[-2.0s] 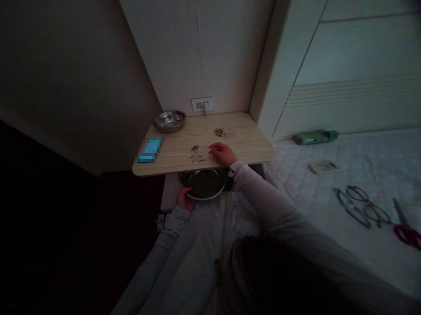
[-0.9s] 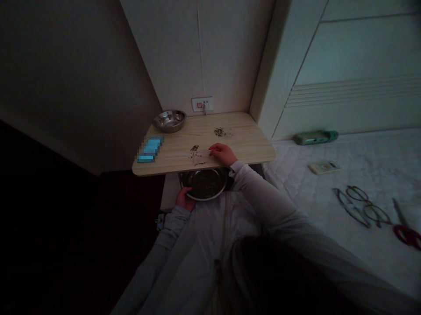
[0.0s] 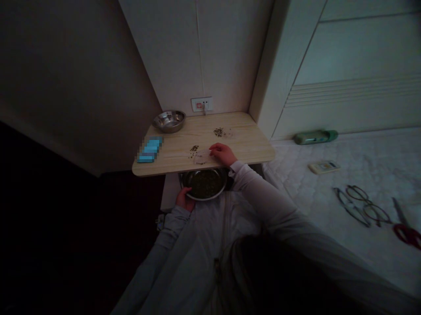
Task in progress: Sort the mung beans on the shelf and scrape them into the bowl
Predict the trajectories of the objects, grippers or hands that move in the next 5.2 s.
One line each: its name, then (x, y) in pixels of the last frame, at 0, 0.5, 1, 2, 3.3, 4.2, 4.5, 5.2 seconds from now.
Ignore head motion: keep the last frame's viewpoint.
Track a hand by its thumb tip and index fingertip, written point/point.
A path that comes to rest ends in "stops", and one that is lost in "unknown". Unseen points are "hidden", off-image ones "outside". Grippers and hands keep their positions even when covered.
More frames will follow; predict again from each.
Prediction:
right hand: (212, 153)/(209, 151) (212, 152)/(209, 150) (211, 153)/(209, 151) (213, 154)/(210, 153) (211, 151)/(209, 149) (219, 148)/(215, 144) stops

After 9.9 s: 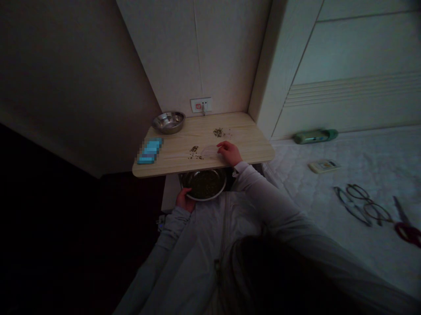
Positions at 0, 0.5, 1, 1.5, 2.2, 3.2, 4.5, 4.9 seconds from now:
clear plastic scraper: (210, 151) (210, 152) (211, 152) (209, 153) (208, 155) (209, 157) (200, 156) (200, 159)
right hand: (220, 150)/(217, 148) (221, 150)/(217, 147) (221, 150)/(217, 148) (219, 151)/(215, 149) (218, 153)/(214, 151) (219, 153)/(215, 151) (209, 155)/(204, 152) (209, 157)/(205, 154)

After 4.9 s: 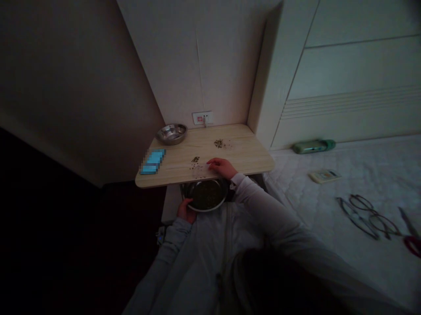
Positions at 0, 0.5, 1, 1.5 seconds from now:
clear plastic scraper: (201, 170) (204, 166) (205, 159) (203, 151)
right hand: (211, 167)/(206, 165) (213, 164)/(208, 162) (213, 157)/(210, 155) (211, 151)/(208, 148)

